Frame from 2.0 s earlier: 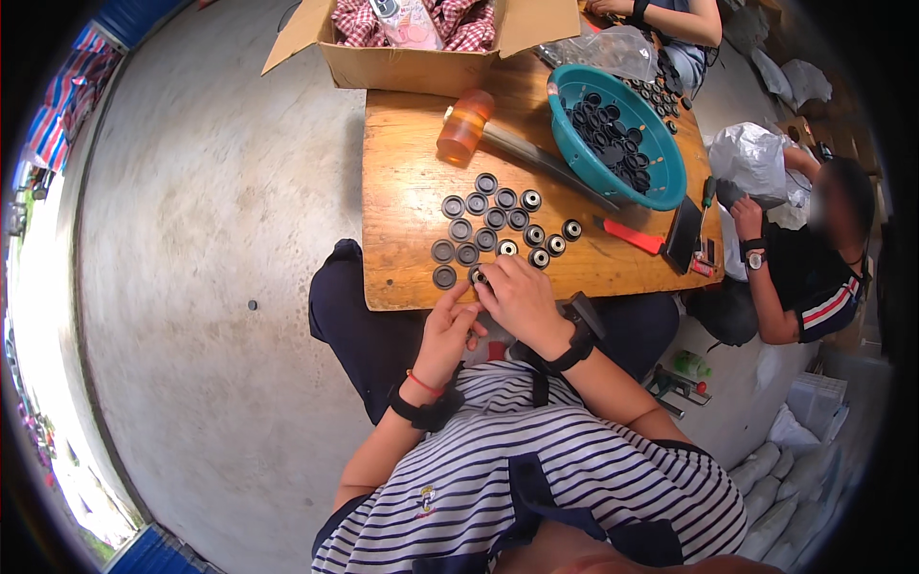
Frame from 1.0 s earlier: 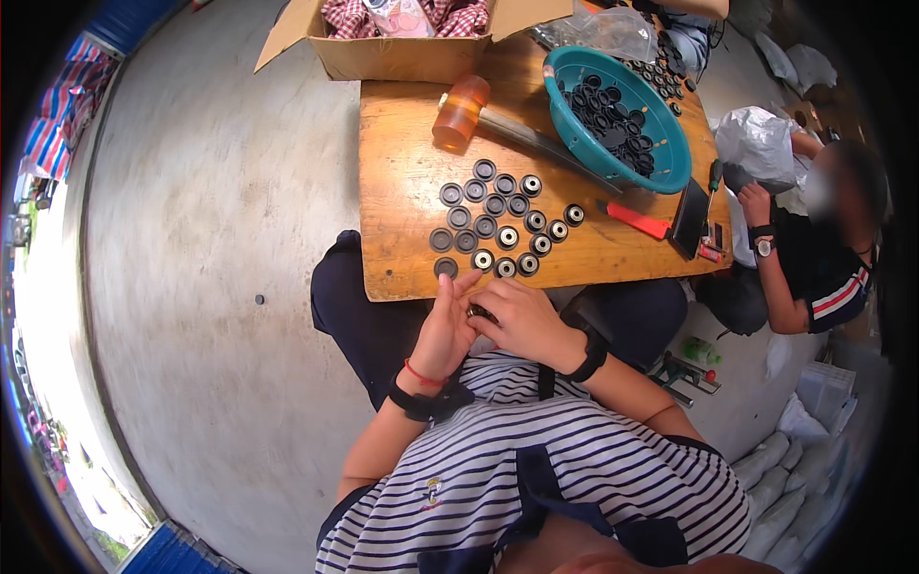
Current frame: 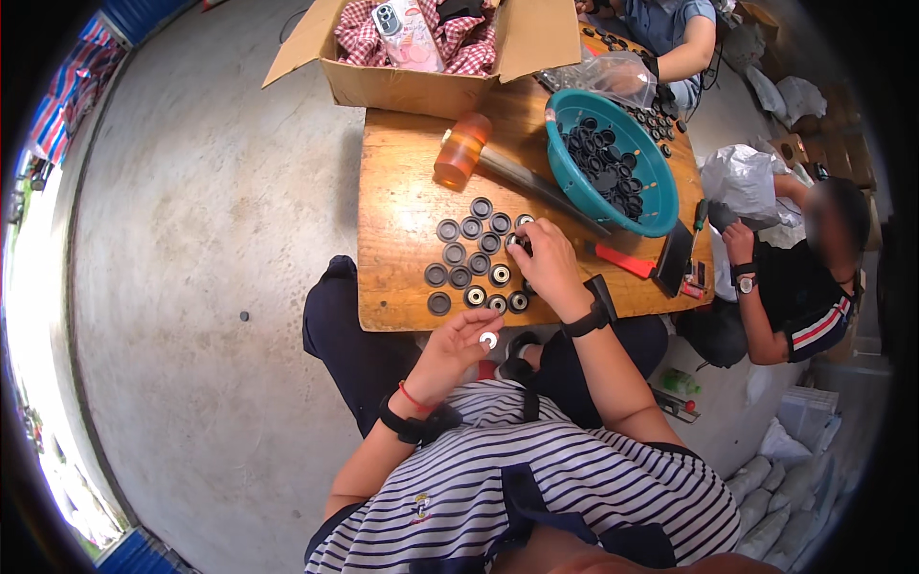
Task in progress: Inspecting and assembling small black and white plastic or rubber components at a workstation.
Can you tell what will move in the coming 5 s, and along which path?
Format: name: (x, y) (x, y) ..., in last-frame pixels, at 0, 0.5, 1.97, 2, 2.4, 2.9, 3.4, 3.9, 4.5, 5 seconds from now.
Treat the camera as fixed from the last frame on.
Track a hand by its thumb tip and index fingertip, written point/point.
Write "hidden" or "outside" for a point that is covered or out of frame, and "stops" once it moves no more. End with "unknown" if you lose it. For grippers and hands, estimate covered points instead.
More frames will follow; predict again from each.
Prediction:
clear plastic bag of metal inserts: (605, 77) (605, 77) (605, 77) (605, 77) (590, 65) (587, 75) (583, 79) (601, 87) stops
left hand: (491, 348)/(495, 315) (477, 320)/(467, 294) (464, 313)/(452, 292) (463, 315)/(451, 293) (465, 317)/(452, 300) unknown
right hand: (512, 248)/(520, 237) (490, 330)/(482, 307) (675, 104)/(668, 100) (670, 102)/(663, 97) (575, 58)/(564, 58) (551, 87)/(559, 67) (557, 99)/(566, 94) (665, 121)/(659, 130) (492, 360)/(496, 343) (493, 326)/(483, 312)

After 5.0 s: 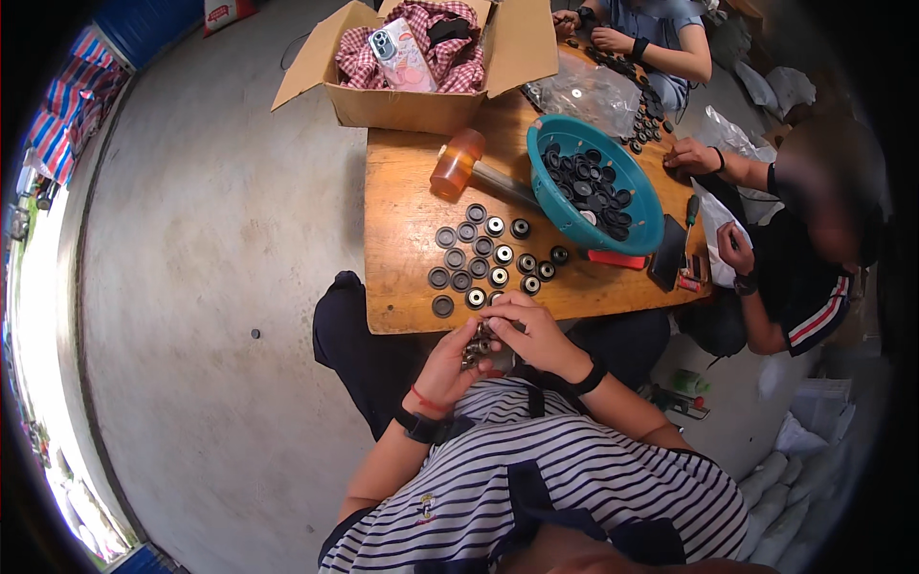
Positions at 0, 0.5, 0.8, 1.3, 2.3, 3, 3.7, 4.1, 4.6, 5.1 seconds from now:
red utility knife: (616, 258) (616, 258) (616, 258) (616, 258) (615, 261) (579, 369) (579, 384) (577, 384) (569, 377) (579, 378)
handful of metal inserts: (478, 346) (468, 337) (463, 334) (461, 341) hidden hidden hidden hidden hidden hidden
round black cap: (482, 245) (482, 245) (482, 245) (483, 247) (534, 325) (548, 359) (549, 380) (548, 380) (538, 375) (544, 383)
left hand: (469, 321)/(491, 325) (462, 312)/(482, 319) (458, 311)/(479, 309) (457, 316)/(476, 318) (525, 328)/(527, 338) (537, 359)/(540, 369) (541, 378)/(544, 390) (542, 378)/(545, 391) (531, 375)/(536, 388) (540, 382)/(540, 393)
right hand: (495, 324)/(485, 312) (485, 326)/(477, 305) (497, 266)/(496, 248) (482, 255)/(486, 241) (607, 272)/(606, 252) (569, 383)/(571, 349) (567, 401)/(567, 367) (563, 401)/(564, 366) (556, 388)/(555, 359) (568, 395)/(563, 363)

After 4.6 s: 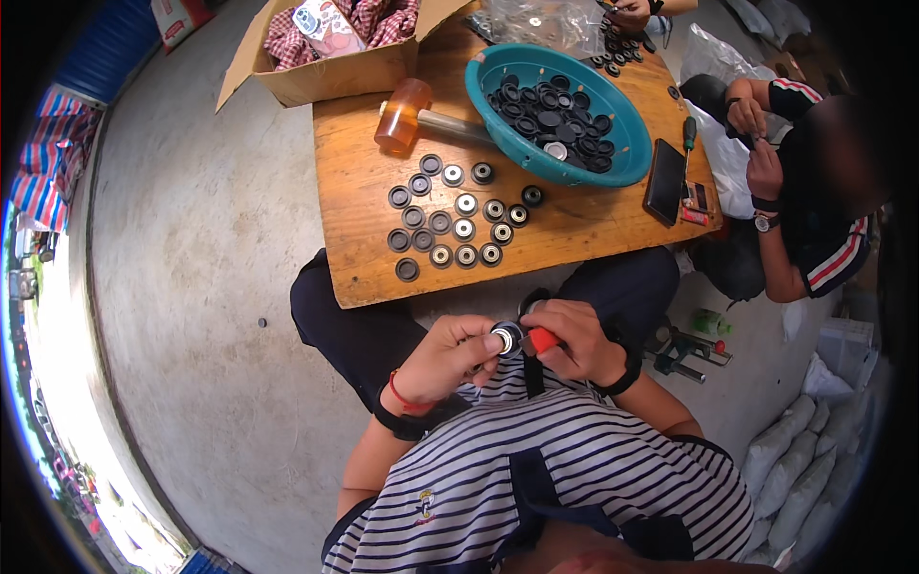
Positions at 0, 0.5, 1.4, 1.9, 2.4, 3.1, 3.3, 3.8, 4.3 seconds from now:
red utility knife: (541, 339) (551, 341) (605, 221) stops
round black cap: (505, 339) (512, 348) (482, 295) (451, 194) (438, 196) stops
left hand: (497, 340)/(506, 353) (506, 347)/(511, 359) (488, 297)/(487, 321) (432, 294)/(454, 286) (431, 290)/(457, 288) (432, 290)/(455, 278) (434, 292)/(461, 283) (430, 287)/(467, 287) (437, 290)/(459, 305)
right hand: (531, 352)/(528, 318) (543, 361)/(535, 322) (535, 276)/(531, 242) (458, 210)/(453, 185) (449, 300)/(436, 280) (460, 232)/(462, 215) (451, 230)/(452, 215) (455, 231)/(454, 216) (447, 299)/(443, 284)

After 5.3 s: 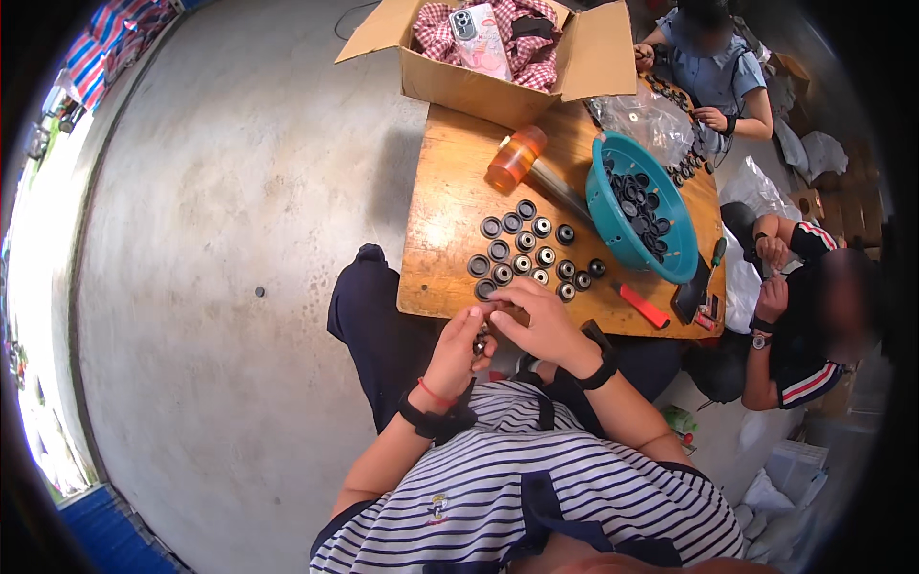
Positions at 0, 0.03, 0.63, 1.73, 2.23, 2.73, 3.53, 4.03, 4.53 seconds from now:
handful of metal inserts: (480, 342) (481, 342) (474, 349) (478, 343) (467, 356) (465, 336) (467, 326) (431, 333) hidden
left hand: (477, 309)/(496, 309) (475, 310)/(497, 311) (463, 313)/(488, 313) (463, 307)/(497, 318) (478, 336)/(489, 311) (457, 306)/(480, 294) (468, 290)/(484, 270) (425, 296)/(433, 284) (453, 280)/(455, 267)
right hand: (498, 310)/(496, 288) (497, 324)/(490, 301) (493, 300)/(495, 283) (487, 331)/(482, 312) (483, 278)/(481, 262) (485, 334)/(475, 311) (502, 265)/(500, 254) (441, 251)/(442, 237) (501, 261)/(502, 248)

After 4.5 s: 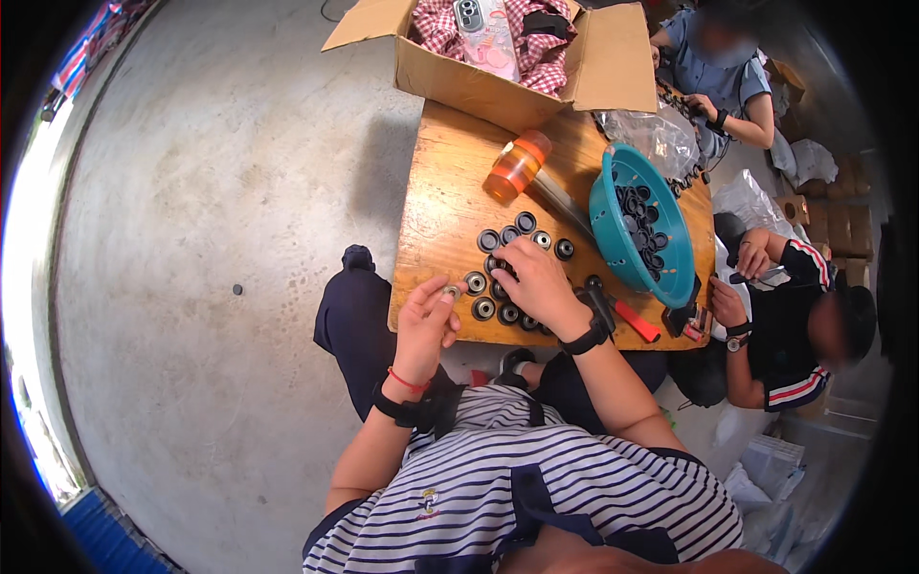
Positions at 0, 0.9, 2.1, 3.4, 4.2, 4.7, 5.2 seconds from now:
left hand: (448, 295)/(449, 279) (443, 277)/(460, 275) (430, 265)/(461, 259) (475, 265)/(494, 246) (497, 336)/(512, 333) (563, 365)/(578, 371) (627, 425)/(626, 423)
right hand: (498, 275)/(499, 261) (496, 247)/(500, 232) (502, 285)/(504, 266) (501, 280)/(503, 257) (519, 224)/(525, 218) (588, 247)/(595, 218) (734, 559)/(749, 559)

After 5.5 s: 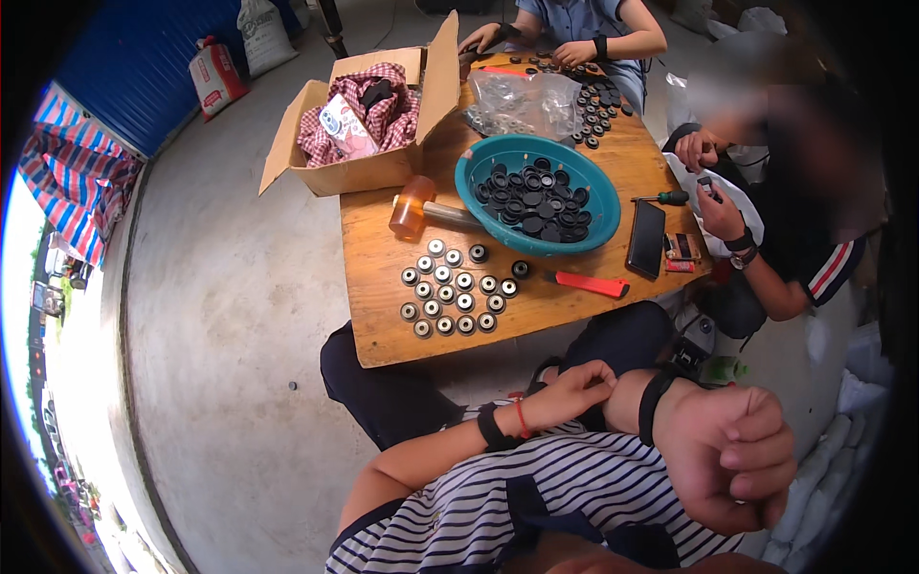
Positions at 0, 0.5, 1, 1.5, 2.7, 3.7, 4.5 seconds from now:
orange-headed mallet: (429, 212) (429, 212) (429, 212) (435, 216) (493, 312) (467, 284) (442, 313)
teal basket of black caps: (537, 195) (537, 195) (537, 195) (560, 170) (547, 166) stops
round black cap: (422, 327) (422, 327) (422, 327) (422, 327) (403, 333) hidden (381, 309)
round black cap: (409, 311) (409, 311) (409, 311) (409, 311) (409, 311) (397, 317) (400, 339)
left hand: (612, 384)/(618, 380) (603, 379)/(612, 380) (552, 346)/(563, 357) (429, 226)/(398, 199) (413, 340)/(401, 330) (406, 330)/(390, 306) (415, 360)/(367, 331)
right hand: (745, 526)/(768, 523) (727, 530)/(748, 524) (547, 251)/(553, 222) (582, 237)/(578, 221) (504, 367)/(512, 358) (474, 345)/(481, 349) (443, 374)/(459, 357)

